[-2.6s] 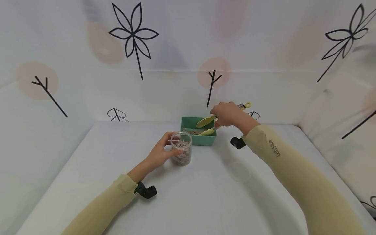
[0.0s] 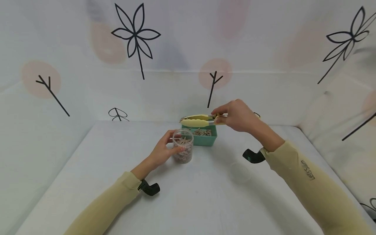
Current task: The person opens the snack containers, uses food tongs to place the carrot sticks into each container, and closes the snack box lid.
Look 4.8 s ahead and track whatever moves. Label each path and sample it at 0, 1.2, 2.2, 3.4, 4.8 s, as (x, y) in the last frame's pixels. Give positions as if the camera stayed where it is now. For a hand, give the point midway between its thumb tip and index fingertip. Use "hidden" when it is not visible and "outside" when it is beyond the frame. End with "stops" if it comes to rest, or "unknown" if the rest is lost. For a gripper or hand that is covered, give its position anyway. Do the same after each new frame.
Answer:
yellow food tongs: (216, 119) (218, 125) (222, 133) (265, 150) (265, 153)
right hand: (219, 119) (221, 123) (223, 129) (271, 147) (246, 169)

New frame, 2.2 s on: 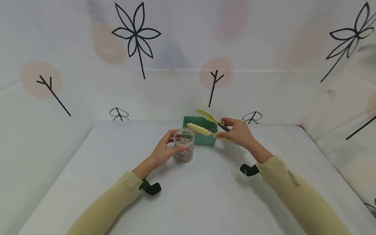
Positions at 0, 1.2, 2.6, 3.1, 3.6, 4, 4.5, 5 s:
yellow food tongs: (223, 132) (267, 149) (267, 152) stops
clear snack jar with sticks: (184, 146) (184, 146) (184, 146) (184, 146) (184, 145) (184, 146) (184, 148) (187, 155)
clear round plastic lid: (241, 172) (241, 172) (241, 172) (239, 172) (237, 172) (235, 167) (233, 157) (218, 150)
left hand: (188, 139) (188, 139) (188, 139) (188, 139) (188, 139) (189, 141) (189, 141) (195, 148)
right hand: (225, 128) (273, 147) (248, 169) (244, 174) (241, 173) (240, 164) (238, 156) (226, 152)

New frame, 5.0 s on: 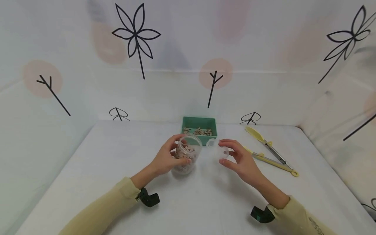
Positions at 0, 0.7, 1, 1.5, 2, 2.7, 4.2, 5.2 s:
clear snack jar with sticks: (186, 155) (186, 163) (187, 164) (189, 164) (185, 166) (184, 168) (185, 166) (187, 161)
clear round plastic lid: (217, 150) (201, 156) (202, 156) (203, 157) (201, 160) (200, 161) (200, 163) (193, 153)
left hand: (194, 148) (200, 159) (201, 160) (204, 161) (201, 161) (200, 161) (200, 163) (196, 155)
right hand: (225, 152) (208, 159) (208, 159) (206, 152) (208, 162) (205, 162) (202, 163) (207, 156)

